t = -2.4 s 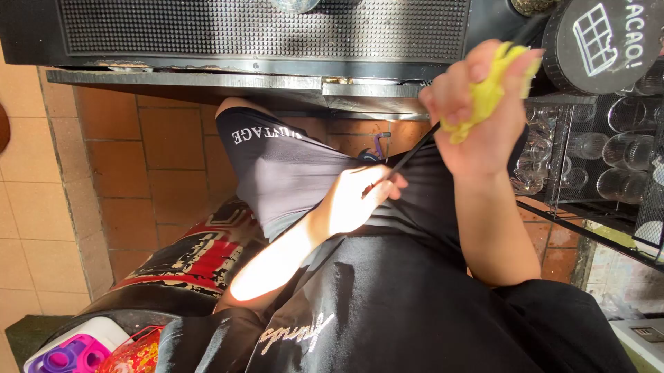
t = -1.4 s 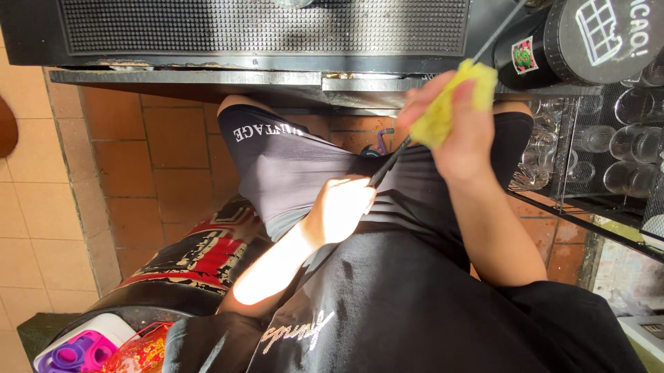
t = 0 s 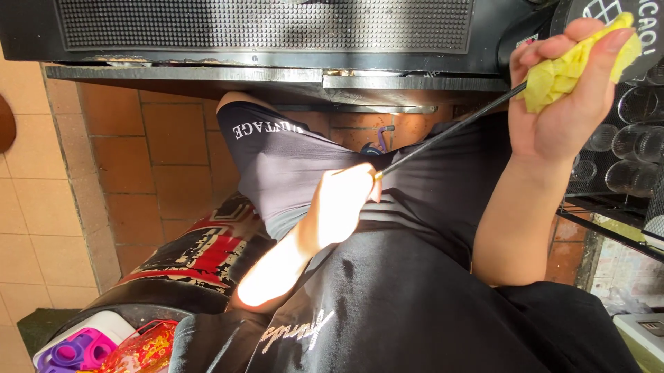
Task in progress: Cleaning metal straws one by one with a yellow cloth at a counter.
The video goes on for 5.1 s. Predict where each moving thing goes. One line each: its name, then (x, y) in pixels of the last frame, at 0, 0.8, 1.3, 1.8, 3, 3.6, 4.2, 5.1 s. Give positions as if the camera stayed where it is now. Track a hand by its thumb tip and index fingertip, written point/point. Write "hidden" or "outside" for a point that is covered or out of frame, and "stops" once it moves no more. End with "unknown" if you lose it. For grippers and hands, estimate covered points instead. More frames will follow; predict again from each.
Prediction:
yellow cloth: (571, 68) (438, 93) (420, 108) (528, 42) (424, 115) (414, 128) (493, 87) (448, 122)
black straw with gold end: (490, 107) (429, 93) (419, 95) (473, 95) (433, 93) (427, 91) (468, 106) (459, 98)
left hand: (372, 186)/(364, 200) (375, 190)/(376, 211) (378, 195)/(370, 214) (377, 219)/(371, 223) (364, 190)/(346, 201) (370, 191)/(352, 202) (375, 210)/(353, 216) (379, 188)/(368, 196)
right hand: (626, 47)/(572, 54) (446, 74)/(410, 87) (420, 93)/(395, 103) (554, 7)/(523, 20) (434, 95)/(409, 98) (415, 112)/(392, 115) (512, 64)/(478, 70) (453, 105)/(426, 109)

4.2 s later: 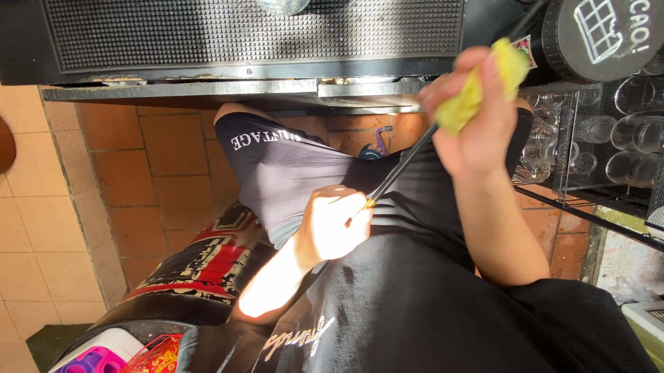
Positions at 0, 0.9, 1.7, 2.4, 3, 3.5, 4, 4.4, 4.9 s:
yellow cloth: (481, 86) (438, 124) (535, 55) (410, 136) (399, 147) (471, 91) (416, 121) (469, 97) (490, 79)
black straw with gold end: (456, 107) (448, 99) (474, 105) (442, 92) (421, 90) (452, 98) (440, 84) (452, 104) (453, 97)
left hand: (370, 214)/(349, 221) (373, 192)/(363, 200) (369, 211)/(359, 219) (359, 187)/(353, 198) (354, 182)/(360, 193) (360, 178)/(358, 163) (363, 172)/(358, 156) (350, 169)/(355, 178) (343, 174)/(349, 174)
right hand: (499, 63)/(465, 70) (442, 106)/(415, 111) (585, 29)/(535, 23) (416, 122)/(392, 121) (392, 145)/(383, 145) (499, 62)/(470, 61) (420, 104)/(398, 101) (492, 75)/(460, 67) (528, 52)/(489, 45)

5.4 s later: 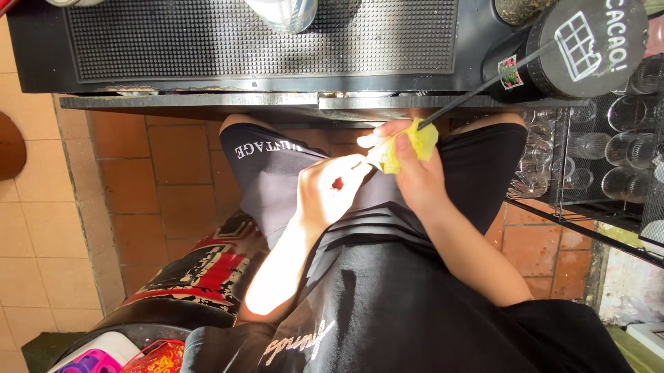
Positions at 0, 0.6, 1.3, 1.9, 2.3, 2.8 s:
yellow cloth: (403, 145) (431, 144) (462, 96) (498, 73) (501, 83) (566, 105)
black straw with gold end: (462, 99) (479, 107) (449, 100) (448, 94) (432, 99) (427, 95)
left hand: (366, 167)/(363, 158) (365, 179)/(368, 171) (334, 164)/(338, 194) (348, 152)/(343, 141) (322, 138)/(317, 127) (310, 146)/(308, 134)
right hand: (412, 135)/(390, 129) (435, 134)/(412, 128) (500, 81)/(459, 75) (533, 52)/(500, 36) (539, 70)/(507, 49) (598, 122)/(597, 80)

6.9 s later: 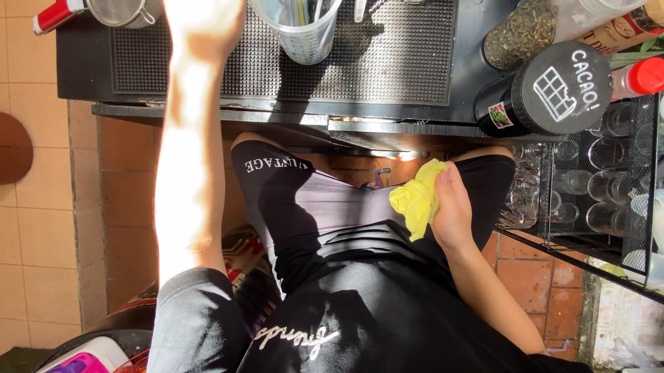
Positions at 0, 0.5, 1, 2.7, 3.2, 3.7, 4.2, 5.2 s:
yellow cloth: (417, 197) (414, 197) (412, 196) (418, 193) (424, 180) (416, 174) (407, 163) (409, 128)
pale straw with pink tip: hidden hidden hidden hidden (249, 8) (240, 12) (248, 25) (344, 74)
right hand: (444, 172)/(430, 174) (440, 174)/(427, 175) (438, 174)/(425, 172) (447, 174)/(423, 169) (454, 165)/(427, 160) (452, 158)/(419, 149) (421, 159)/(410, 145) (426, 128)/(422, 121)

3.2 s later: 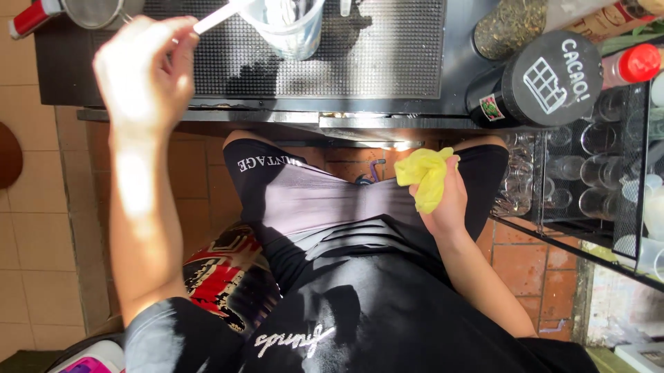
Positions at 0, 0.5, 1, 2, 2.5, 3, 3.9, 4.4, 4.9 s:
yellow cloth: (425, 176) (418, 170) (408, 160) (409, 125) (387, 132) (464, 75) (511, 71) (376, 152) (505, 80)
pale straw with pink tip: (237, 6) (227, 11) (237, 23) (339, 71) (403, 104) (434, 117) (452, 111) (438, 99) (447, 121)
left hand: (189, 36)/(188, 31) (206, 57)/(201, 45) (228, 75)/(227, 62) (332, 123)/(348, 125) (381, 159)/(387, 159) (388, 173)/(393, 187) (371, 166)/(375, 166) (364, 170)/(369, 181) (365, 200)/(362, 217)
right hand: (457, 159)/(428, 155) (454, 152)/(419, 144) (422, 155)/(410, 140) (427, 125)/(422, 117) (387, 129)/(380, 112) (488, 56)/(461, 36) (550, 55)/(525, 32) (380, 151)/(375, 130) (548, 53)/(497, 61)

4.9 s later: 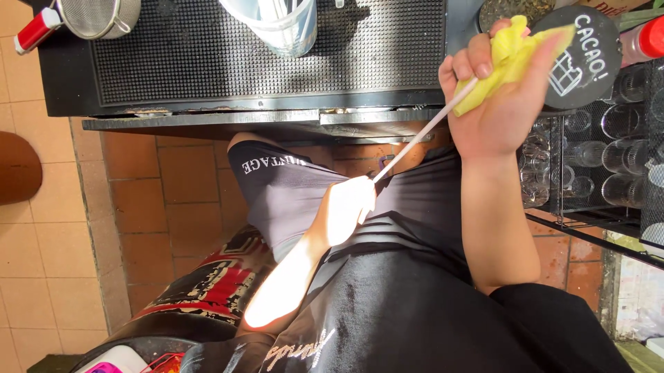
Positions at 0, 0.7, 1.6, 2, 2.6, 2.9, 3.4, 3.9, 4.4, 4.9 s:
yellow cloth: (506, 62) (423, 104) (395, 134) (490, 72) (394, 149) (376, 163) (498, 76) (482, 98) (367, 165) (458, 86)
pale straw with pink tip: (446, 111) (421, 108) (427, 97) (433, 115) (447, 96) (435, 102) (448, 117) (436, 126) (391, 92) (424, 125)
left hand: (366, 197)/(365, 214) (380, 179)/(369, 192) (356, 173)/(368, 185) (355, 181)/(355, 173) (369, 173)/(364, 170) (356, 175)/(363, 176) (354, 194)/(365, 203) (348, 188)/(354, 198) (353, 179)/(361, 187) (352, 199)/(351, 214)
right hand: (552, 30)/(496, 43) (441, 88)/(413, 86) (413, 115)/(392, 112) (533, 50)/(490, 45) (403, 145)/(384, 135) (389, 159)/(372, 159) (538, 56)/(501, 46) (516, 77)/(483, 78) (372, 157)/(350, 146) (474, 79)/(452, 66)

